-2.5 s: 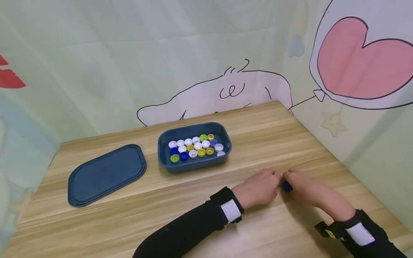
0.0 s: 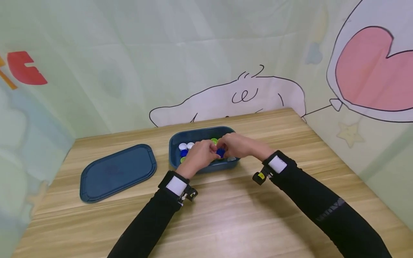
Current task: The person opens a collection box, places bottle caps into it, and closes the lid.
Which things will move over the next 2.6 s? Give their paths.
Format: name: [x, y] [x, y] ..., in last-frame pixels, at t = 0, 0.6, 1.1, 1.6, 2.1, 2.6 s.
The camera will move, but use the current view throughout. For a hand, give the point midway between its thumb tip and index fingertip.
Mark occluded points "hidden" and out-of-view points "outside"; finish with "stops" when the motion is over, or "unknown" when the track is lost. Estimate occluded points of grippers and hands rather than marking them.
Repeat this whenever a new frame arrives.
left hand: [223, 154] [220, 161] [219, 162] [217, 161] [206, 155] [159, 157]
right hand: [225, 155] [222, 155] [220, 157] [220, 156] [213, 154] [188, 154]

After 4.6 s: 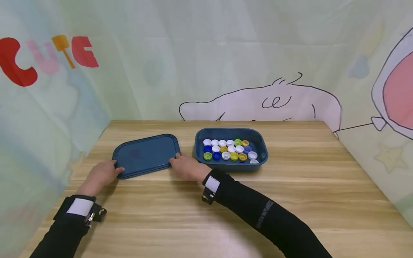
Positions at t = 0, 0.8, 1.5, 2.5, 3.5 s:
dark blue box lid: [146, 156] [148, 163] [144, 164] [138, 162] [146, 147]
left hand: [124, 166] [125, 172] [120, 169] [117, 163] [118, 147]
right hand: [177, 164] [184, 169] [184, 174] [178, 164] [186, 146]

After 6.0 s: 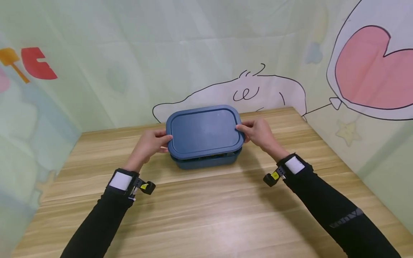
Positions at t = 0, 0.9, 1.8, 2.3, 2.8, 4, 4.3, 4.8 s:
dark blue box lid: [205, 132] [204, 138] [205, 142] stops
left hand: [177, 135] [177, 140] stops
right hand: [241, 127] [239, 133] stops

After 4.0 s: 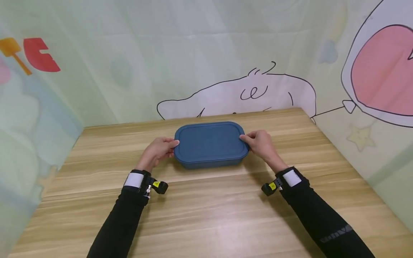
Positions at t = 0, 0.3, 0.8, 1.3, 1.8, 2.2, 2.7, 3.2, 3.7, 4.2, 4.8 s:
left hand: [183, 142] [183, 142] [183, 140] [184, 130] [184, 132] [184, 133] [185, 133] [181, 141] [182, 151] [186, 155] [186, 156]
right hand: [246, 139] [246, 139] [247, 137] [245, 128] [241, 127] [242, 126] [242, 127] [249, 137] [250, 152] stops

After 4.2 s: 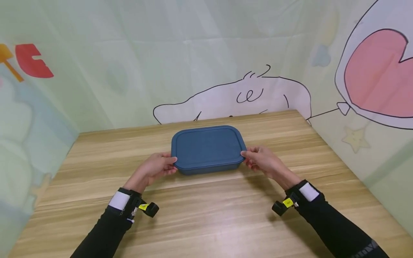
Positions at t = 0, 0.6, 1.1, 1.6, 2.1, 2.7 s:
left hand: [182, 159] [182, 160] [181, 157] [178, 139] [180, 142] [179, 149]
right hand: [247, 156] [247, 156] [248, 153] [246, 137] [243, 138] [244, 145]

